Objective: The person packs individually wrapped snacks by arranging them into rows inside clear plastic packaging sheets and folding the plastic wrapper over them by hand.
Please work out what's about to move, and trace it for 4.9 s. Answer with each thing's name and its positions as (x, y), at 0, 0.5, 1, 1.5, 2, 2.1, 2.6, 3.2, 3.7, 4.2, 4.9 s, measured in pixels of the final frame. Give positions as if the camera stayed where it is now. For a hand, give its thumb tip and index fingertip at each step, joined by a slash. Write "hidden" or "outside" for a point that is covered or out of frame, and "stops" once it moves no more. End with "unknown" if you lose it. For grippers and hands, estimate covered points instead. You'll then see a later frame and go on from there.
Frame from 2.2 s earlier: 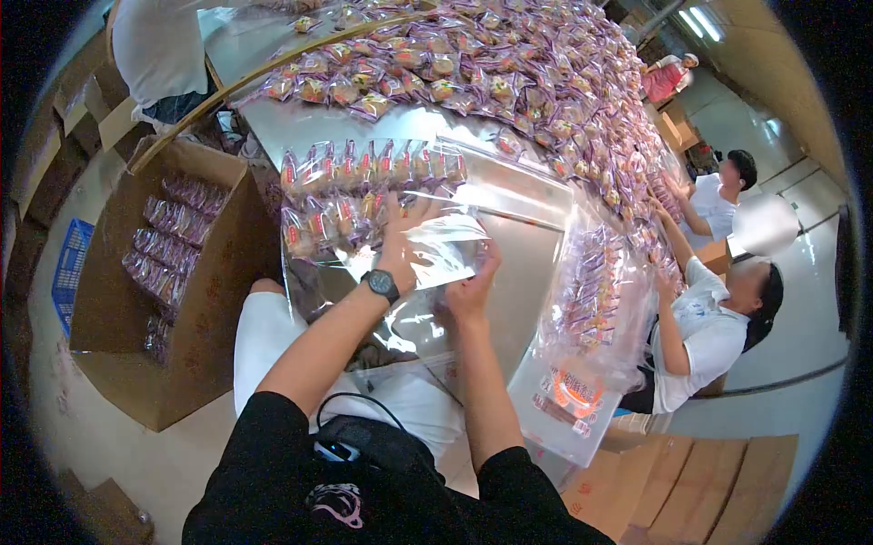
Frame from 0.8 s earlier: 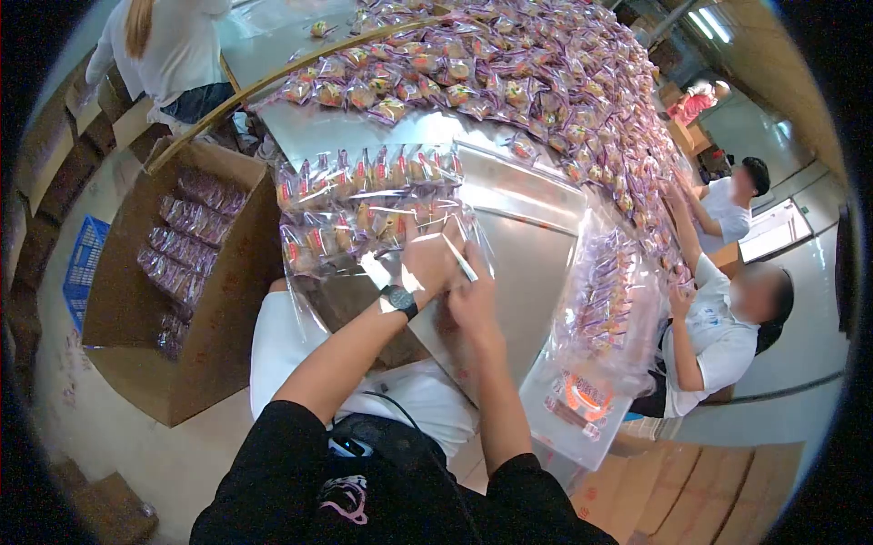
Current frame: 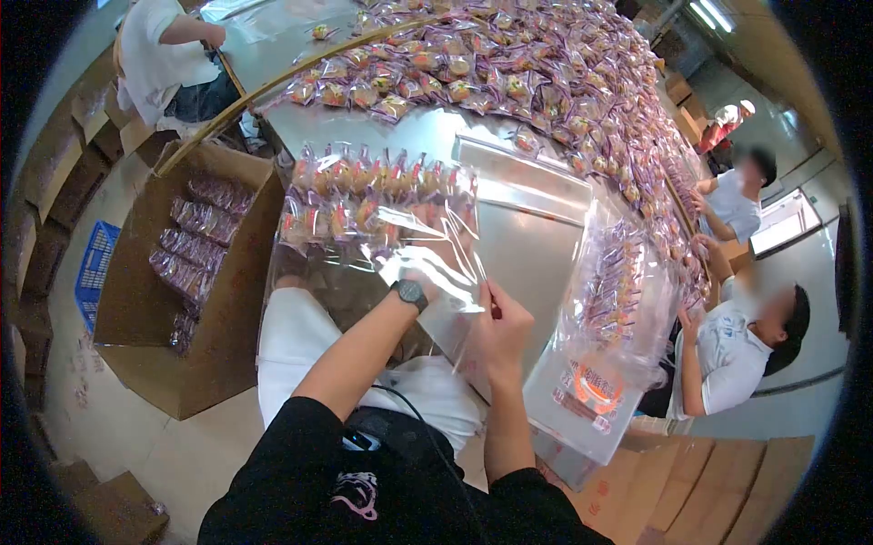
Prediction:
clear plastic bag with rows of snacks: (378, 234) (383, 245) (379, 243) (381, 242) (400, 237) (416, 244) (438, 269) (442, 268) (440, 267) (438, 262) (433, 254)
left hand: (463, 246)/(466, 217) (378, 284)/(396, 238) (380, 255)/(386, 211) (370, 246)/(380, 214) (392, 273)/(395, 233) (394, 305)/(402, 274) (381, 351)/(338, 302) (356, 341)/(360, 307) (363, 331)/(346, 289) (340, 322)/(339, 283) (312, 301)/(314, 288)
right hand: (485, 288)/(490, 281) (382, 363)/(390, 324) (366, 305)/(390, 254) (391, 251)/(402, 221) (412, 237)/(419, 211) (433, 247)/(440, 215) (410, 302)/(415, 260) (360, 281)/(374, 258) (412, 272)/(423, 249) (419, 259)/(419, 227) (473, 269)/(485, 236)

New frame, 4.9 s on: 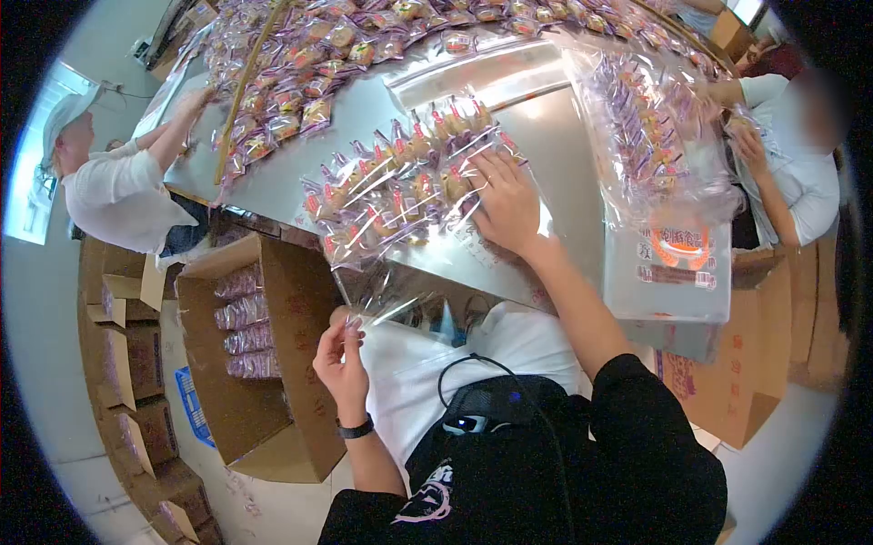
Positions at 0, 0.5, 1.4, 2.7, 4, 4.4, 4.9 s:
small cake in purple-edged wrapper: hidden hidden hidden hidden (353, 45) (314, 105) (473, 252)
left hand: (351, 329)/(347, 316) (360, 336)/(352, 319) (363, 300)/(343, 299) (369, 292)/(343, 295) (373, 295)/(351, 295) (364, 290)/(350, 295) (361, 292)/(349, 297)
right hand: (477, 203)/(465, 165) (467, 206)/(456, 162) (437, 350)/(415, 320) (431, 240)/(432, 192) (376, 102)/(369, 70) (317, 135)/(304, 113) (518, 246)/(486, 221)

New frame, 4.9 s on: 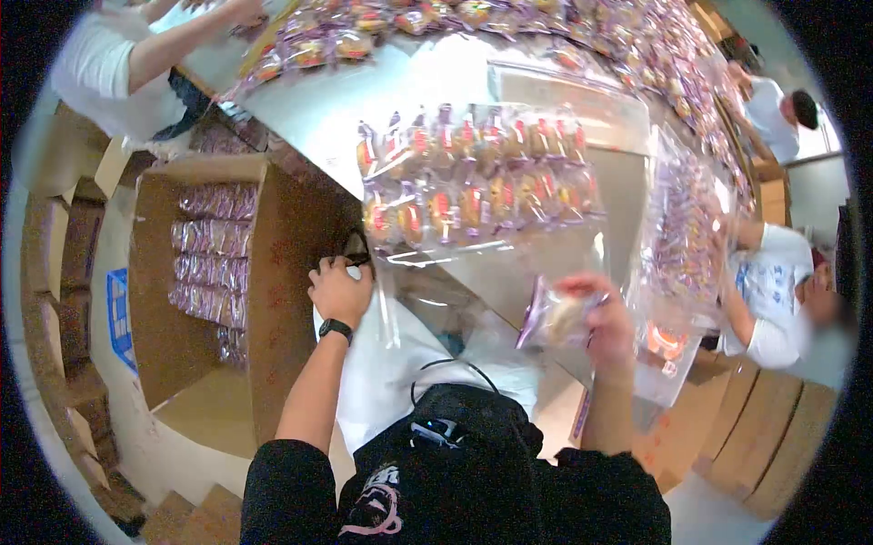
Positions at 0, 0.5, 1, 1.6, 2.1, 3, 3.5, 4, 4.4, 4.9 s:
clear plastic bag with rows of snacks: (480, 218) (480, 218) (487, 222) (480, 211) (475, 201) (462, 190) (459, 187) (458, 186) (455, 192) (448, 188)
small cake in purple-edged wrapper: (559, 315) (590, 352) (564, 344) (566, 261) (542, 241) (506, 193) (502, 178) hidden hidden hidden
left hand: (362, 268)/(344, 266) (496, 397)/(503, 381) (512, 267)/(523, 223) (514, 250)/(522, 208) (495, 234)/(500, 196) (482, 220)/(477, 180) (491, 213)/(498, 169) (487, 209)/(503, 164) (470, 209)/(477, 168) (456, 207)/(457, 175)
right hand: (591, 319)/(564, 276) (610, 348)/(584, 275) (541, 338)/(550, 311) (546, 271)/(577, 235) (516, 238)/(540, 218) (493, 225)/(495, 187) (502, 208)/(512, 179) (513, 215)/(522, 186) (486, 212)/(494, 181) (483, 198)/(498, 178)

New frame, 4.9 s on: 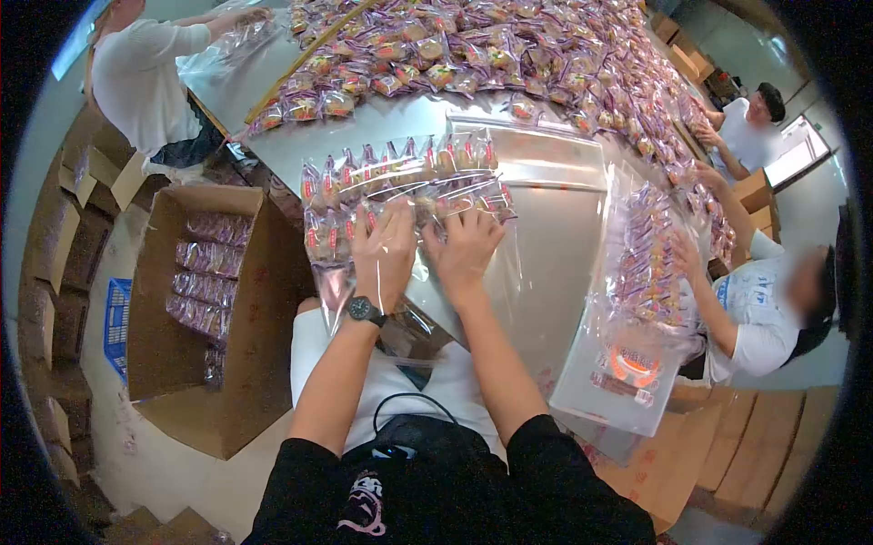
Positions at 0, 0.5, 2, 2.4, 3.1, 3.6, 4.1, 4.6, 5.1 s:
clear plastic bag with rows of snacks: (409, 226) (400, 216) (402, 219) (404, 215) (409, 219) (409, 221) (413, 225) (457, 242) (447, 257)
left hand: (405, 233)/(405, 206) (405, 224)/(407, 199) (418, 225)/(421, 194) (432, 224)/(430, 190) (437, 225)/(433, 189) (463, 230)/(464, 195) (458, 232)/(473, 205) (474, 357)/(489, 337) (361, 328)/(349, 310)
right hand: (429, 226)/(441, 209) (423, 233)/(421, 200) (445, 226)/(446, 196) (446, 223)/(446, 187) (443, 290)/(447, 258) (490, 286)/(505, 264) (503, 313)/(504, 308) (564, 315)/(569, 308) (441, 331)/(434, 304)

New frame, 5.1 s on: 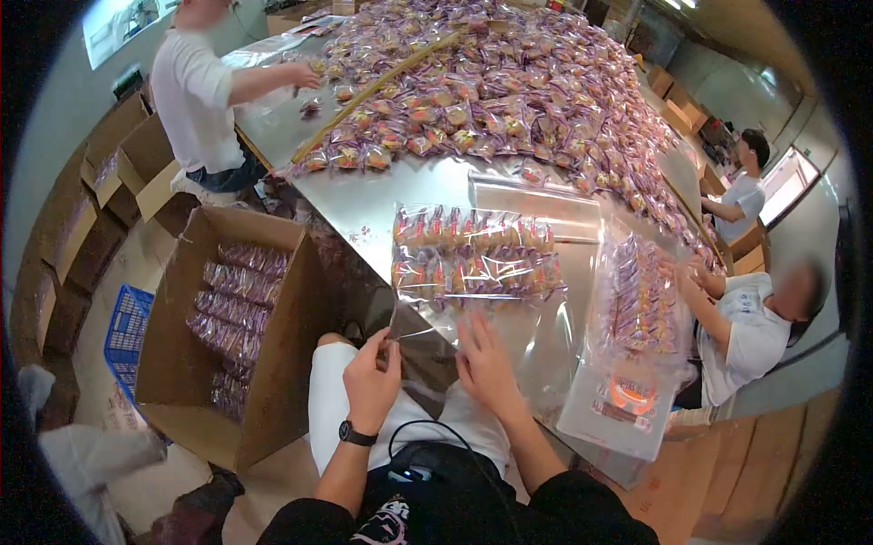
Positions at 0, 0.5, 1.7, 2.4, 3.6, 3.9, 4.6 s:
left hand: (399, 346)/(388, 331) (402, 352)/(402, 340) (352, 367)/(343, 351) (364, 338)/(346, 332) (370, 338)/(352, 328) (368, 343)/(347, 330) (367, 342)/(355, 330)
right hand: (465, 354)/(460, 330) (423, 308)/(419, 280) (458, 331)/(460, 301) (464, 303)/(488, 271) (458, 304)/(488, 257) (443, 390)/(424, 360) (464, 445)/(418, 422)

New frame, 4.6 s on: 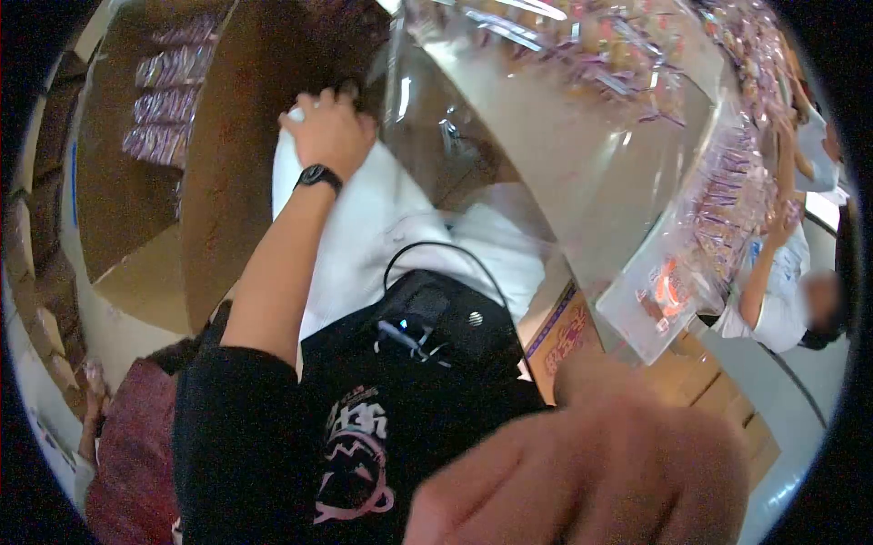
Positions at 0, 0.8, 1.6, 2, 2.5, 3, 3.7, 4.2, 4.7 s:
right hand: outside outside outside (479, 539)/(399, 531) outside/(400, 540) outside outside unknown

